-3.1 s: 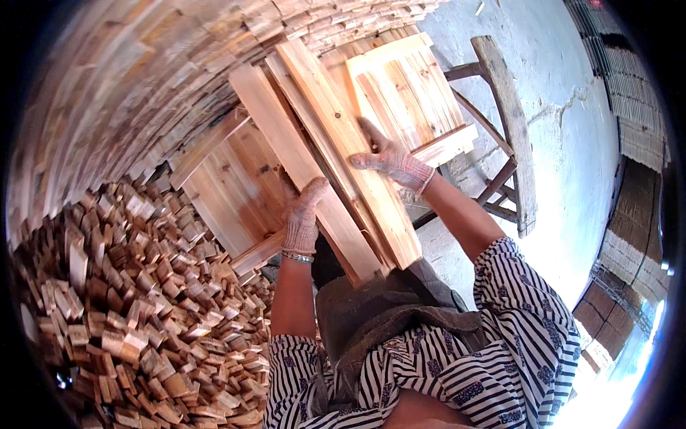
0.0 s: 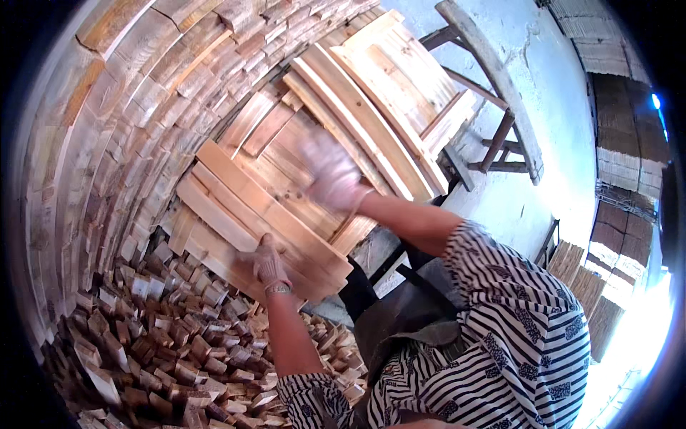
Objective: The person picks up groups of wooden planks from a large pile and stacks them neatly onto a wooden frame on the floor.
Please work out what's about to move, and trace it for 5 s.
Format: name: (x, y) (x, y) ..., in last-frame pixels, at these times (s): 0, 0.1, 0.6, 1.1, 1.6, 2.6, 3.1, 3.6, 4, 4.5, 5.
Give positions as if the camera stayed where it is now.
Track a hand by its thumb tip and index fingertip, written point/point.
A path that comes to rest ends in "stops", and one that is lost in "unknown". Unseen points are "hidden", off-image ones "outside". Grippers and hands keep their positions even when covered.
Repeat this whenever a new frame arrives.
knotty pale wooden plank: (370, 120) (370, 120) (371, 117) (359, 119) (284, 199) (266, 211) (237, 249) (241, 244) stops
knotty wide wooden plank: hidden hidden (395, 115) (395, 115) (395, 115) (296, 185) (263, 220) (262, 223) (266, 218) stops
narrow pale wooden plank: hidden hidden hidden hidden (385, 108) (385, 108) (385, 108) (385, 108) (370, 108) (333, 154) (342, 150)
left hand: (270, 229)/(256, 249) (270, 228)/(257, 253) (270, 229)/(234, 251) (273, 230)/(238, 254) (273, 228)/(230, 255) (254, 251)/(251, 243) (232, 274)/(223, 273) (238, 279)/(239, 267) (228, 283)/(229, 284) (255, 256)/(225, 284) (258, 256)/(225, 284)
right hand: (285, 198)/(284, 159) (319, 158)/(329, 107) (376, 118)/(385, 92) (366, 150)/(370, 102) (284, 188)/(291, 147) (296, 181)/(301, 148) (263, 232)/(270, 193) (257, 232)/(265, 189) (364, 129)/(379, 87) (330, 173)/(337, 128) (341, 174)/(332, 140)

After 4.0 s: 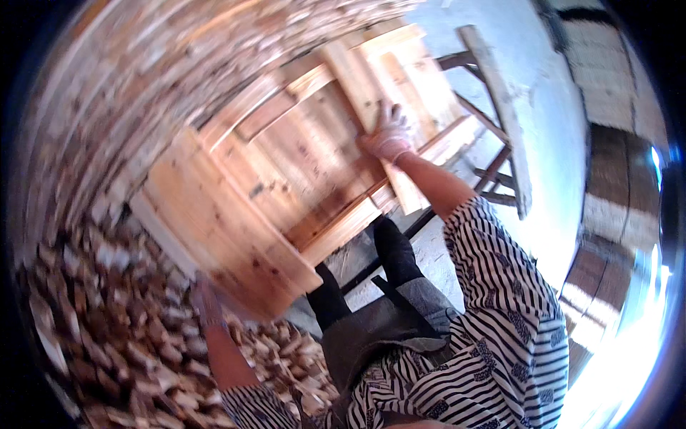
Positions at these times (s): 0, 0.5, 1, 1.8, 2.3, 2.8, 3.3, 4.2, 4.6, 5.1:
narrow pale wooden plank: (372, 120) (327, 159) (336, 156) (268, 189) hidden hidden hidden hidden hidden hidden
left hand: (196, 270)/(198, 272) (229, 247)/(194, 271) (232, 248)/(194, 272) (248, 239)/(212, 255) (341, 317)/(326, 311) outside unknown
right hand: (363, 138)/(386, 100) (321, 177)/(336, 132) (331, 180)/(330, 143) (271, 220)/(269, 184) (395, 254)/(378, 238) unknown

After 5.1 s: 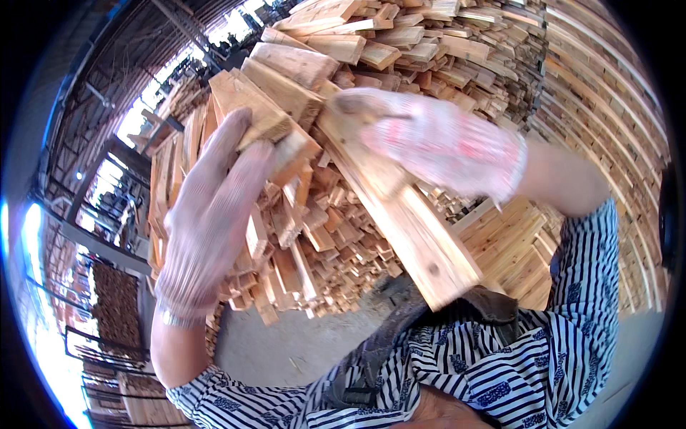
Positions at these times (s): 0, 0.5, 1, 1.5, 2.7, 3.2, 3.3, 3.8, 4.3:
bundle of wooden planks: (311, 139) (311, 157) (381, 220) (382, 183) (544, 264) (538, 270) (528, 263) (529, 269) (570, 294)
left hand: (264, 143)/(242, 121) (225, 140)/(249, 129) (257, 243)/(274, 193) (270, 205)/(293, 167) (530, 263)/(539, 262) (511, 252)/(527, 262) (502, 245)/(514, 253) (513, 247)/(516, 258) (560, 298)/(559, 303)
right hand: (360, 140)/(340, 116) (290, 111)/(281, 92) (381, 146)/(367, 149) (356, 81)/(347, 107) (557, 224)/(546, 224) (533, 244)/(525, 255) (526, 240)/(521, 251) (530, 246)/(519, 257) (584, 296)/(576, 297)

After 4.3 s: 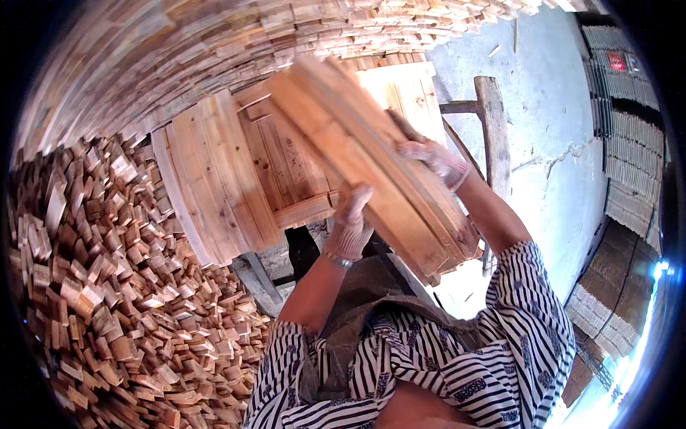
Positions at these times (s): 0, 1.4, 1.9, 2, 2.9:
tan wooden plank: hidden (299, 154) (278, 149) stops
long pinkish wooden plank: hidden (355, 145) (299, 155) (294, 156) (274, 159)
yellowish wooden plank: hidden (347, 134) (347, 134) (347, 134) (369, 124)
left hand: (362, 184)/(369, 175) (303, 161)/(286, 162) (272, 164)/(245, 157) (251, 171)/(221, 169) (250, 180)/(214, 178)
right hand: (401, 145)/(386, 116) (363, 158)/(371, 144) (301, 169)/(312, 155) (298, 169)/(313, 154) (375, 145)/(382, 115)

